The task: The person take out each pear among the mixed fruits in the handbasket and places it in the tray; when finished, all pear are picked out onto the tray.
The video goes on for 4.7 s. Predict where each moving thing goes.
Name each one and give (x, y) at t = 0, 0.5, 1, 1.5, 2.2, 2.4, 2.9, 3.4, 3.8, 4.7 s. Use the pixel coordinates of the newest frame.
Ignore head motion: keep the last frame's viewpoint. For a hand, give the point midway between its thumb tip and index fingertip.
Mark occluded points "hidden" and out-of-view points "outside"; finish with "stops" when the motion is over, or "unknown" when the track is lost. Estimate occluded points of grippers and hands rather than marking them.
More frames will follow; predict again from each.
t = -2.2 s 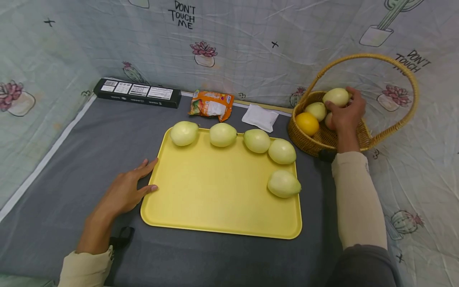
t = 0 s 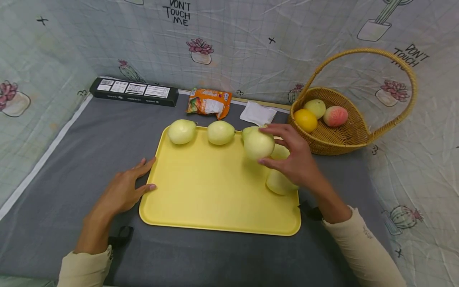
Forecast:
pale green pear: (259, 145) (248, 163) (246, 170) (244, 166) stops
right hand: (259, 146) (246, 164) (242, 172) (246, 167) (282, 127) (296, 114) (315, 98) (315, 97) (313, 99) (320, 92)

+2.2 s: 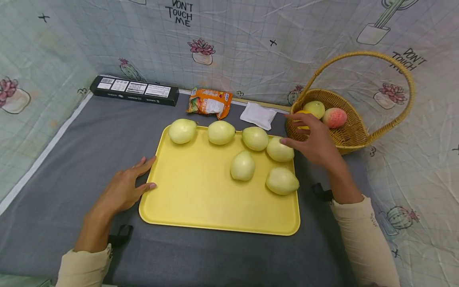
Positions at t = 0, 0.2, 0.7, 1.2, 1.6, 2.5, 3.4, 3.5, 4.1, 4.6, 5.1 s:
pale green pear: (314, 110) (314, 110) (314, 110) (314, 110) (314, 108) (318, 103) (309, 98) (305, 100) (265, 122) (233, 143) hidden
right hand: (282, 128) (296, 115) (315, 99) (315, 99) (313, 100) (320, 94) (312, 92) (307, 94) (266, 118) (231, 140) unknown

